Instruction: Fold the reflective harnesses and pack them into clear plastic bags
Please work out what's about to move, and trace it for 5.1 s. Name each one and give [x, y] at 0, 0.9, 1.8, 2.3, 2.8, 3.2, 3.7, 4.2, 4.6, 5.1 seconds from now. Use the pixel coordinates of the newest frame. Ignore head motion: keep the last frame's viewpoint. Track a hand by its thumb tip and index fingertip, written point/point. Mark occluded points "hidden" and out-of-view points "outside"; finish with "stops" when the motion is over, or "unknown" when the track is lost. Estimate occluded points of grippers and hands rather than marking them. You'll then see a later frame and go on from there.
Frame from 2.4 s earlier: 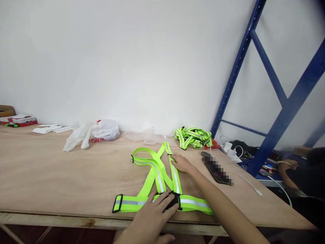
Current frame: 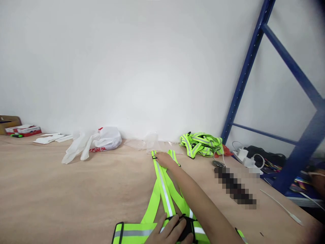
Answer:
neon green reflective harness: [165, 200] [172, 207] [176, 200] [180, 205] [179, 206] [169, 190] [167, 194] [168, 191] [171, 195] [172, 195]
left hand: [183, 240]/[192, 234] [125, 226]/[130, 205] [219, 242]/[209, 219] outside outside outside [182, 239]/outside [172, 230]/[173, 237] [178, 238]/[179, 228] [177, 243]/[179, 229]
right hand: [156, 159]/[155, 158] outside/[175, 236] outside/[225, 224] outside/[227, 225] [215, 229]/[201, 193] [160, 231]/[152, 205] [166, 226]/[154, 221] [170, 228]/[152, 212] [188, 242]/[178, 218] outside/[179, 219]

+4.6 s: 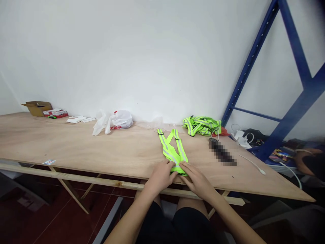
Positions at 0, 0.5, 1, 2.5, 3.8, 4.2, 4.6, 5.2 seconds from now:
neon green reflective harness: [173, 152] [173, 152] [175, 159] [174, 160] [173, 154] [178, 164] [177, 160] [177, 159]
left hand: [176, 172]/[177, 168] [175, 175]/[177, 170] [171, 182]/[177, 177] [177, 181]/[174, 170] [169, 155]/[169, 156] [173, 182]/[173, 172] [176, 161]/[172, 164] [177, 158]/[174, 161]
right hand: [182, 176]/[176, 165] [180, 179]/[177, 166] [182, 184]/[176, 174] [180, 182]/[177, 171] [179, 157]/[177, 156] [182, 183]/[179, 169] [182, 164]/[181, 165] [181, 167]/[179, 156]

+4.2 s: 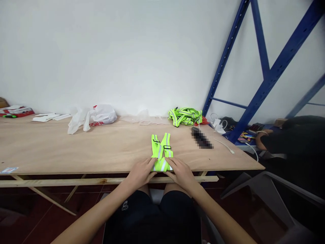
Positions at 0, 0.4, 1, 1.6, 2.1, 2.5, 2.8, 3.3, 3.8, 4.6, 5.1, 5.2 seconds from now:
left hand: [157, 172]/[157, 162] [159, 151]/[156, 155] [161, 148]/[159, 152] [162, 171]/[161, 161] [162, 144]/[158, 147] [160, 143]/[156, 143] [161, 143]/[157, 144] [160, 146]/[160, 148] [161, 159]/[164, 150] [162, 162]/[166, 155] [159, 161]/[162, 156] [160, 161]/[164, 156]
right hand: [166, 171]/[163, 159] [166, 154]/[165, 155] [165, 156]/[164, 147] [167, 170]/[165, 160] [165, 147]/[166, 151] [165, 147]/[170, 147] [165, 147]/[169, 147] [164, 145]/[165, 150] [164, 145]/[167, 151] [165, 150]/[160, 147] [159, 165]/[156, 151] [159, 164]/[156, 151]

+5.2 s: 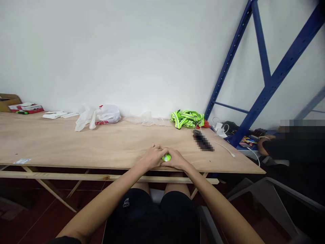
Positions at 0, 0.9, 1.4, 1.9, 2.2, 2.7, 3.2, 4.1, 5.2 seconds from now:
clear plastic bag: hidden [136, 119] [136, 119] [136, 119] [136, 119] [136, 119] [136, 118] [136, 128] [148, 129]
left hand: [162, 160]/[165, 156] [163, 143]/[163, 143] [165, 145]/[166, 145] [165, 141]/[167, 141] [156, 134]/[157, 135] [138, 129]/[138, 125] [137, 126]/[135, 126] [129, 128]/[130, 129] [144, 131]/[143, 125]
right hand: [161, 164]/[158, 150] [161, 164]/[158, 154] [159, 165]/[158, 154] [159, 161]/[160, 153] [160, 160]/[159, 151] [160, 159]/[160, 150] [161, 160]/[160, 150] [161, 159]/[160, 150] [167, 156]/[167, 148]

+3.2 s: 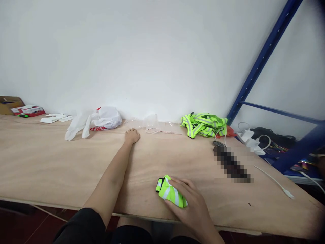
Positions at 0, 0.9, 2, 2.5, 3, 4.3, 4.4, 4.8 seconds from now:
neon green reflective harness: [171, 192] [171, 192] [179, 185] [183, 188] [182, 187] [186, 185] stops
clear plastic bag: [135, 126] [130, 150] [147, 153] [155, 148] [160, 155] [176, 196] [175, 195] [167, 192]
left hand: [139, 133]/[137, 132] [125, 141]/[128, 140] [145, 145]/[145, 135] [157, 154]/[159, 138] [163, 162]/[164, 141] [185, 210]/[196, 172] [183, 211]/[196, 171] [180, 200]/[190, 167]
right hand: [168, 198]/[166, 181] [168, 197]/[167, 181] [177, 191]/[178, 175] [180, 195]/[181, 181] [179, 199]/[181, 179] [181, 192]/[183, 179] [181, 192]/[183, 178] [186, 196]/[186, 171]

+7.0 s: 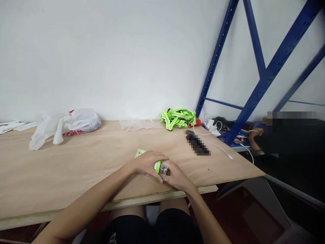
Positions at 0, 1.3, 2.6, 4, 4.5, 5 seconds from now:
left hand: [163, 185]/[170, 161] [170, 179]/[170, 162] [163, 174]/[167, 170] [162, 175]/[167, 174] stops
right hand: [160, 175]/[157, 170] [170, 165]/[164, 165] [171, 166]/[167, 171] [169, 170]/[164, 170] [169, 169]/[165, 172] [170, 169]/[164, 169]

